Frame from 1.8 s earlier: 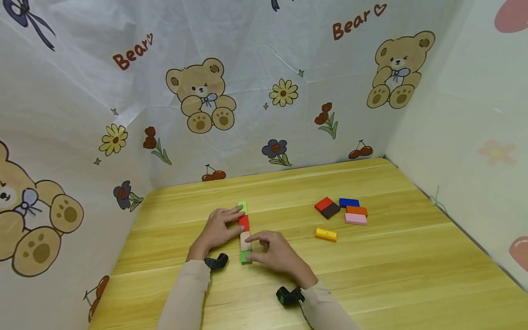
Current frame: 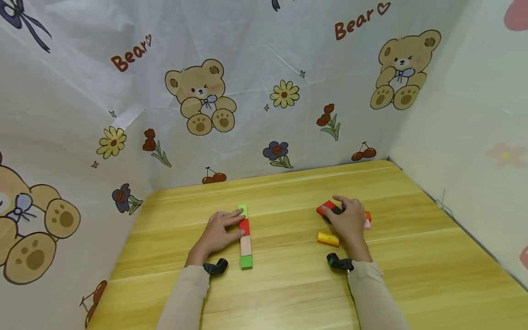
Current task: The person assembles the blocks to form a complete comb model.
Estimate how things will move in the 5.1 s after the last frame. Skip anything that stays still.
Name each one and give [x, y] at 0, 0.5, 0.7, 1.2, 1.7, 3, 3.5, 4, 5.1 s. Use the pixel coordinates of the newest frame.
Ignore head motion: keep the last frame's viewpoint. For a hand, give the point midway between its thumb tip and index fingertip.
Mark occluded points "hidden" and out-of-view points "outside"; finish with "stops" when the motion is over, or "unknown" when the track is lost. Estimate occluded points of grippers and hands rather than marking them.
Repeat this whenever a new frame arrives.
red rectangular block: [325, 207] [325, 207] [326, 208] [325, 208] [323, 207] [286, 209] [265, 233] [253, 253] [247, 278]
right hand: [331, 203] [331, 206] [331, 208] [331, 209] [329, 208] [292, 212] [269, 235] [256, 256] [249, 281]

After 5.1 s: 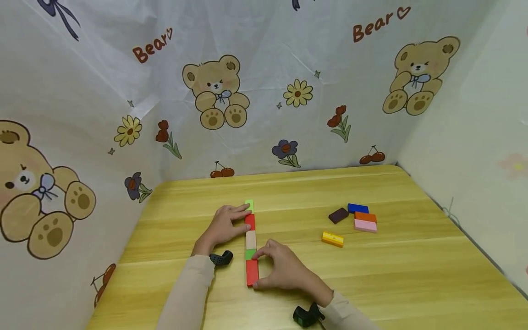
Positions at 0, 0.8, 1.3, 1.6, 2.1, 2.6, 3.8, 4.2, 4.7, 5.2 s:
right hand: [255, 275] [256, 277] [260, 264] [266, 252] [296, 224] [326, 210] [344, 215] stops

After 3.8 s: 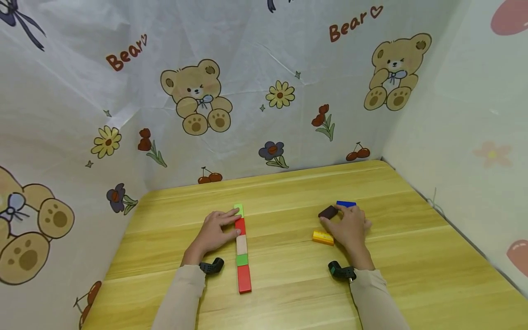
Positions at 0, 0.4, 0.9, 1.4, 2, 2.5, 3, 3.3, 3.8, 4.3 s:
dark brown rectangular block: [328, 213] [328, 213] [327, 214] [326, 214] [321, 210] [307, 212] [284, 224] [269, 236] [248, 271] [244, 300]
right hand: [332, 213] [333, 214] [333, 215] [331, 215] [326, 212] [312, 215] [289, 227] [273, 239] [252, 275] [248, 303]

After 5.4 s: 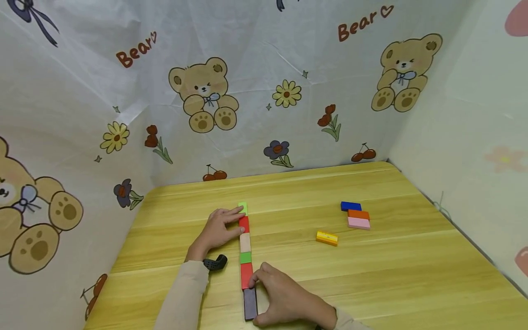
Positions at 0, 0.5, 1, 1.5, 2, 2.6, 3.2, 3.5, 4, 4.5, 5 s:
right hand: [255, 308] [254, 309] [257, 295] [273, 265] [308, 238] [331, 233] [331, 239] [331, 242] [333, 242] [333, 237] [329, 234]

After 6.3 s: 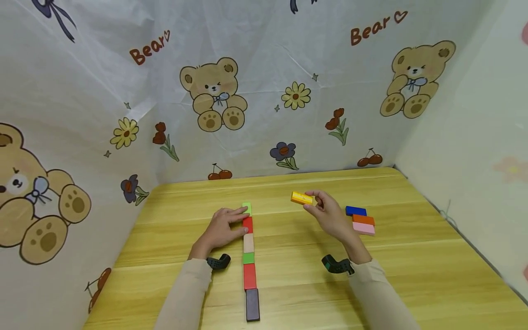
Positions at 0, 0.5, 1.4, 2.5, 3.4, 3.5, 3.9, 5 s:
yellow cylindrical block: [302, 199] [286, 198] [263, 199] [260, 204] stops
right hand: [308, 201] [292, 200] [266, 201] [264, 204] [262, 204] [262, 205] [266, 204] [300, 199]

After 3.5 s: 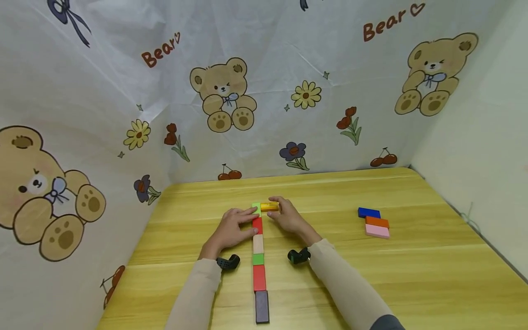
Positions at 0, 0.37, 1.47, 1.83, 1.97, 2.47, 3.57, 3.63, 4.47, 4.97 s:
right hand: [272, 206] [275, 205] [310, 201] [331, 200] [338, 201] [367, 205] [391, 227] [390, 228] stops

